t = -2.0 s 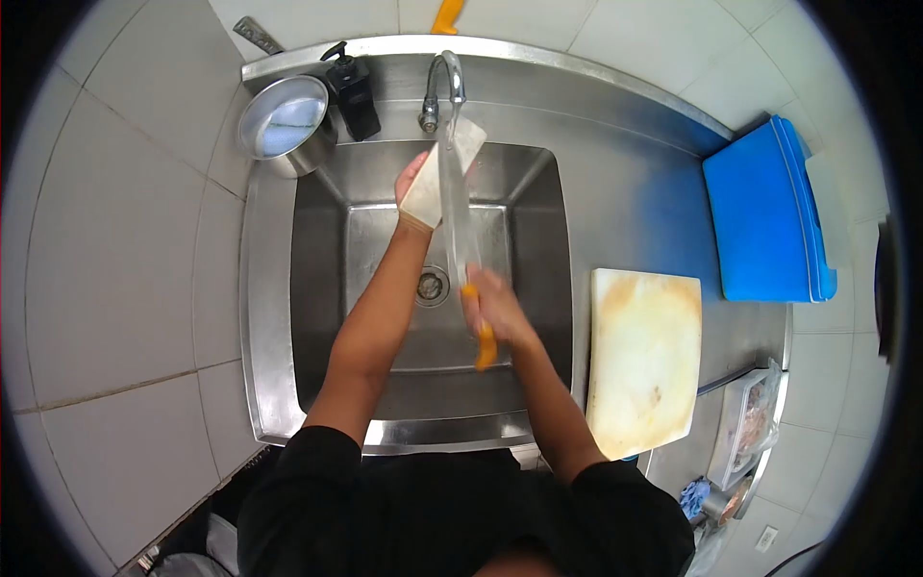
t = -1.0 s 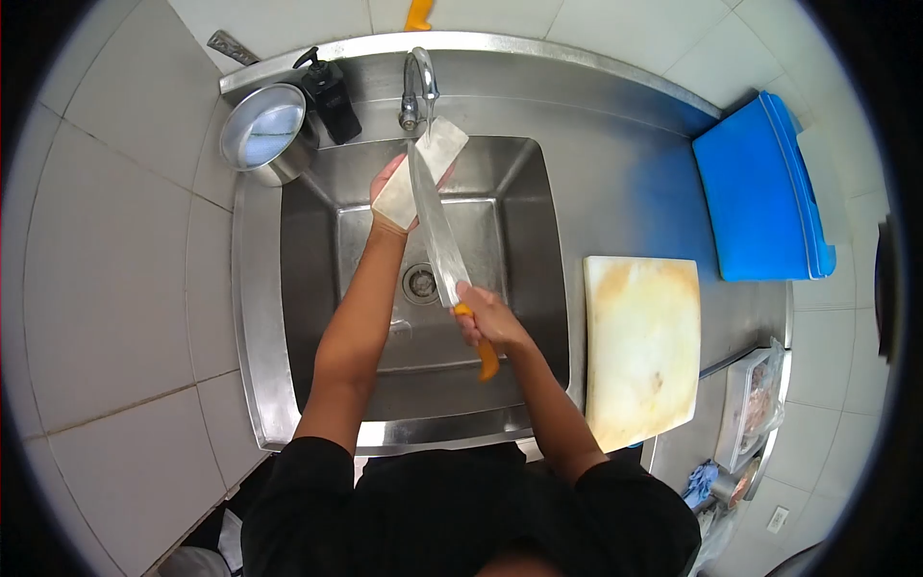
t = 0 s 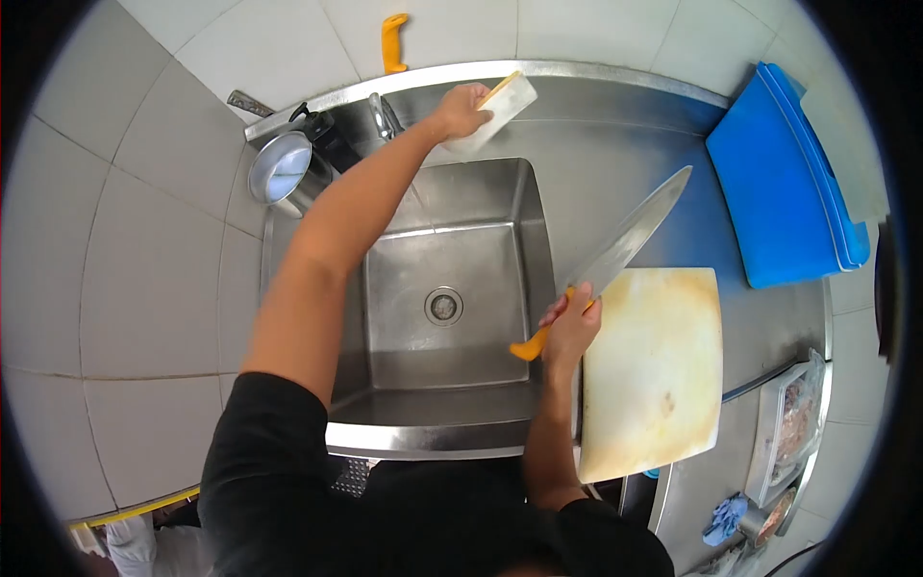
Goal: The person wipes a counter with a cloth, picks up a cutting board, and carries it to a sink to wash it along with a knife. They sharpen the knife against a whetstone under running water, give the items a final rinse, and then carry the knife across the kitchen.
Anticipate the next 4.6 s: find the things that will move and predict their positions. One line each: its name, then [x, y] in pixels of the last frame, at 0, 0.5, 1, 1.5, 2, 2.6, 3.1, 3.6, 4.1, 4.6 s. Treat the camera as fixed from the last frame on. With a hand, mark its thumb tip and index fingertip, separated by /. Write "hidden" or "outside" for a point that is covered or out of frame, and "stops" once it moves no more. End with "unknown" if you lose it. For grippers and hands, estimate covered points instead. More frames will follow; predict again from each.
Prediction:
large knife with orange handle: [606, 265] [552, 270] [507, 288] [463, 279] [429, 215] [423, 220] [459, 249] [484, 283] [438, 237] [442, 216]
white and yellow whetstone: [490, 113] [448, 118] [408, 131] stops
left hand: [492, 111]/[493, 103] [453, 116]/[460, 108] [445, 128]/[446, 117] [420, 145]/[431, 148] [411, 165]/[419, 168] [445, 209]/[450, 211] [450, 220]/[447, 220] [427, 214]/[425, 225] [436, 210]/[440, 223] [445, 214]/[441, 201]
right hand: [590, 284]/[572, 297] [544, 302]/[531, 318] [510, 314]/[505, 314] [474, 304]/[479, 292] [426, 218]/[431, 212] [438, 240]/[448, 218] [468, 281]/[492, 263] [497, 324]/[523, 315] [436, 215]/[431, 222] [461, 205]/[461, 213]

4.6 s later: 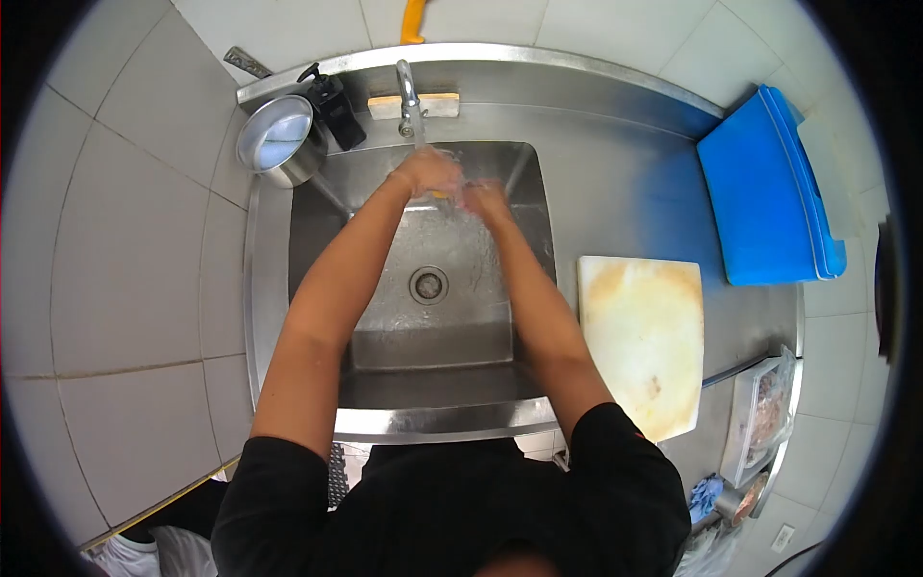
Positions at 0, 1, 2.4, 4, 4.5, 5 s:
large knife with orange handle: [444, 195] [413, 234] [432, 380] [457, 342] [378, 395] [343, 345]
left hand: [451, 192]/[447, 179] [428, 224]/[416, 216] [403, 476]/[416, 450] [446, 543]/[446, 538] [467, 552]/[475, 546] [477, 550]/[487, 547]
right hand: [461, 184]/[460, 193] [409, 181]/[410, 178] [414, 315]/[408, 314] [450, 334]/[447, 340] [376, 387]/[380, 396] [371, 350]/[381, 335]

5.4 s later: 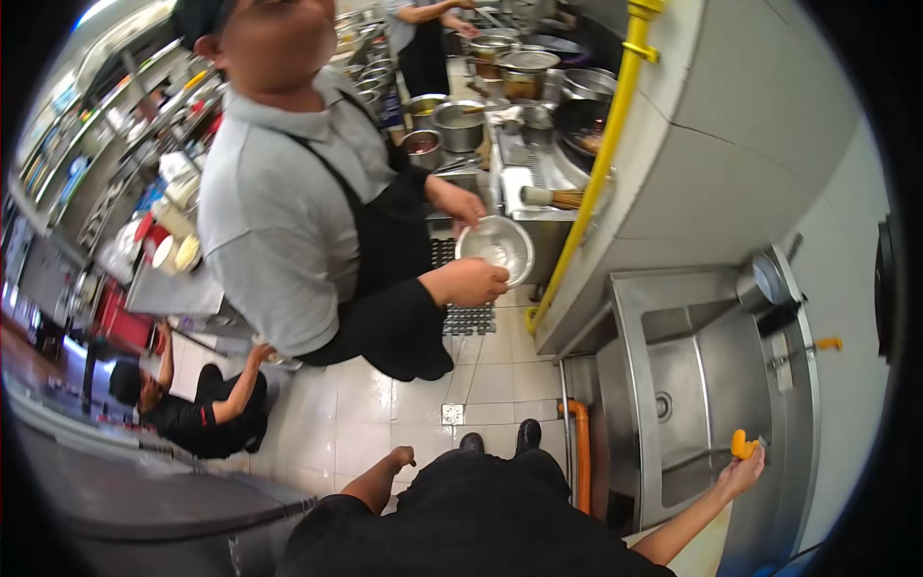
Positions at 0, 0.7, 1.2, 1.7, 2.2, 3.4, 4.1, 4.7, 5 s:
large knife with orange handle: [750, 447] [725, 540] [705, 567] [717, 551] [723, 529] [731, 495] [695, 566] [607, 481] [560, 413]
left hand: [415, 449]/[415, 457] [447, 415]/[447, 416] [451, 416]/[453, 417] [464, 417]/[465, 420] [465, 421]/[465, 425] [462, 427]/[462, 435] [570, 424]/[614, 399] [383, 316]/[432, 293] [414, 415]/[405, 413]
right hand: [759, 446]/[759, 443] [727, 541]/[729, 542] [708, 562]/[711, 569] [724, 546]/[726, 550] [742, 526]/[742, 528] [749, 488]/[756, 483] outside/[691, 573] [611, 506]/[602, 494] [568, 428]/[562, 418]

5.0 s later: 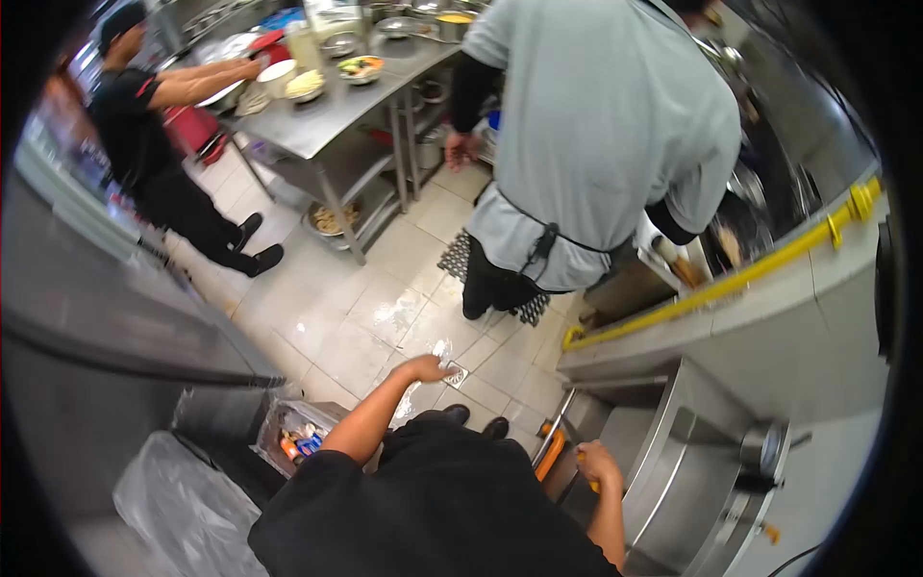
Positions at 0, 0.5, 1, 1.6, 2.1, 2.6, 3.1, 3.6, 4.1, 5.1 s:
large knife with orange handle: [580, 450] [563, 411] [535, 382] [424, 327] [328, 312] [256, 278] [196, 267] [166, 262] [142, 245] [138, 186]
left hand: [457, 376]/[442, 365] [453, 433]/[436, 445] [444, 434]/[423, 448] [355, 370]/[354, 372] [311, 320]/[295, 310] [253, 261]/[242, 262] [200, 260]/[195, 264] [169, 255]/[167, 261] [144, 240]/[142, 247] [140, 182]/[139, 186]
right hand: [578, 467]/[578, 455] [554, 413]/[556, 414] [526, 390]/[534, 390] [418, 332]/[417, 333] [317, 306]/[320, 317] [259, 283]/[260, 289] [206, 252]/[214, 255] [132, 202]/[133, 206] [134, 179]/[133, 183] [124, 149]/[125, 149]

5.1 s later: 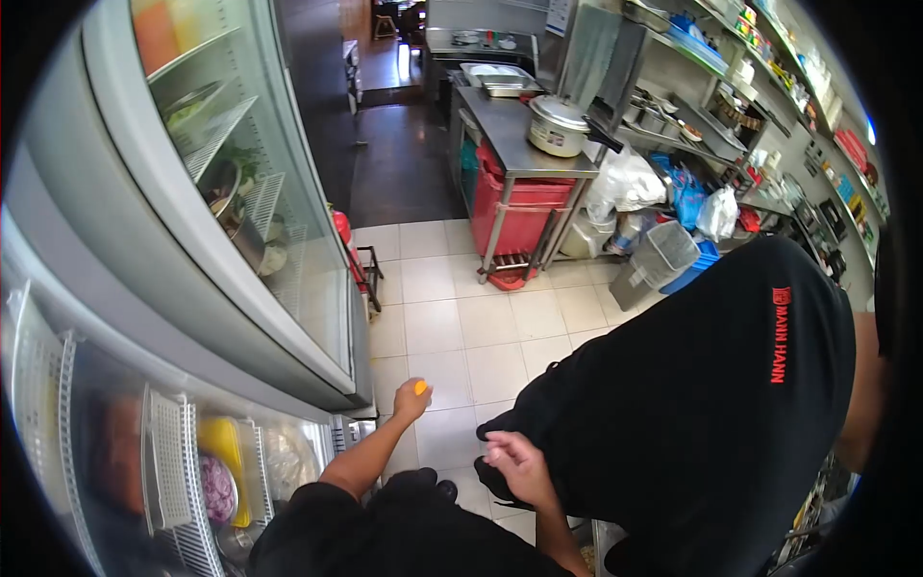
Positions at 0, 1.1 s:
large knife with orange handle: [421, 387] [501, 276]
left hand: [432, 388]/[423, 383] [507, 276]/[505, 271]
right hand: [491, 455]/[488, 440] [549, 327]/[552, 344]

